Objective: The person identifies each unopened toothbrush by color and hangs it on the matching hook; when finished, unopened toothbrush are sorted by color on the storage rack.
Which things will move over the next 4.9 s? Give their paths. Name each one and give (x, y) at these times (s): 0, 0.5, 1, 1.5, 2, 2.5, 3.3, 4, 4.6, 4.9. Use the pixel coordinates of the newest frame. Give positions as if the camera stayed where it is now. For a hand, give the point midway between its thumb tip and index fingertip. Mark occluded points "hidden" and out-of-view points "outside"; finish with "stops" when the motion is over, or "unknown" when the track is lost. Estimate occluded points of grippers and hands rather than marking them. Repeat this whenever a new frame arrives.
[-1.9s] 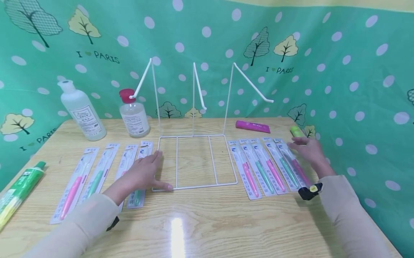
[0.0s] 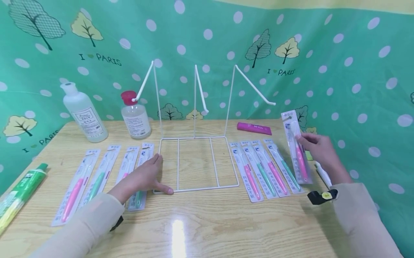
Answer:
packaged pink toothbrush: (297, 148) (287, 141) (277, 144) (259, 141) (247, 122) (238, 109) (232, 99) (232, 94) stops
right hand: (297, 136) (294, 132) (282, 134) (264, 132) (250, 113) (242, 100) (235, 90) (251, 94) (283, 133) (285, 146)

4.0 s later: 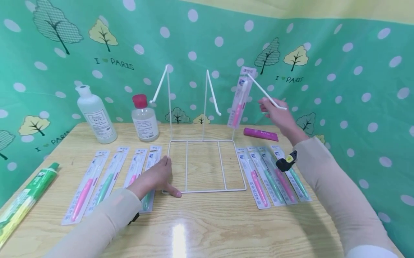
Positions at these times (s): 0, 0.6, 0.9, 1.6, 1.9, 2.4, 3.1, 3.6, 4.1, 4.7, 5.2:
packaged green toothbrush: (292, 175) (292, 175) (292, 175) (293, 172) (294, 172) (297, 170) (282, 160) (253, 155) (236, 149) (215, 146) (209, 122)
right hand: (259, 99) (291, 139) (293, 152) (285, 164) (285, 163) (291, 158) (278, 150) (256, 152) (241, 148) (219, 141) (212, 118)

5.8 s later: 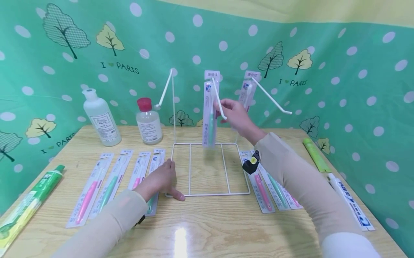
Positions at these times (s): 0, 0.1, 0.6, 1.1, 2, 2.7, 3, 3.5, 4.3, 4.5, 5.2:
packaged pink toothbrush: (295, 201) (295, 201) (295, 201) (295, 201) (295, 201) (292, 178) (290, 178) (290, 177) (294, 169) (297, 167) (305, 148)
right hand: (212, 104) (211, 104) (211, 101) (225, 111) (285, 152) (278, 166) (277, 168) (278, 167) (291, 159) (294, 157) (303, 146)

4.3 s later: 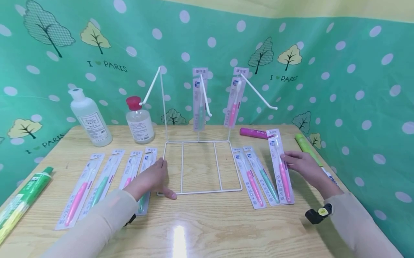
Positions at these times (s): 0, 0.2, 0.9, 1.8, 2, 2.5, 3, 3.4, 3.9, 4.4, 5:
packaged pink toothbrush: (280, 166) (283, 163) (286, 145) (256, 133) (251, 123) (239, 111) (237, 105) stops
right hand: (282, 155) (284, 153) (290, 142) (259, 128) (253, 120) (241, 108) (238, 102) (238, 102) (259, 117) (276, 138) (268, 162)

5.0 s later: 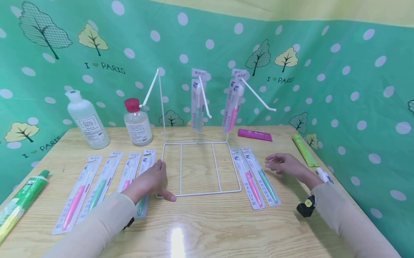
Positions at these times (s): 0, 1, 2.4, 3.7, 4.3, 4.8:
packaged green toothbrush: (261, 176) (261, 177) (264, 161) (214, 149) (206, 130) (200, 117)
right hand: (266, 163) (254, 166) (262, 153) (218, 148) (206, 125) (199, 111)

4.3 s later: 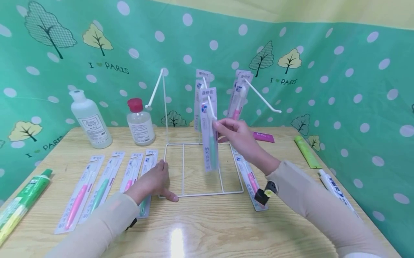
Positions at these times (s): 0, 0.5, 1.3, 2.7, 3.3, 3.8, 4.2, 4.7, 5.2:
packaged green toothbrush: (210, 130) (203, 118) (201, 111) (201, 106) stops
packaged pink toothbrush: (251, 179) (251, 179) (251, 179) (251, 179) (253, 179) (254, 179) (261, 178) (271, 171) (289, 157)
right hand: (210, 125) (203, 112) (202, 108) (251, 160) (244, 166) (246, 166) (254, 166) (270, 162) (285, 149)

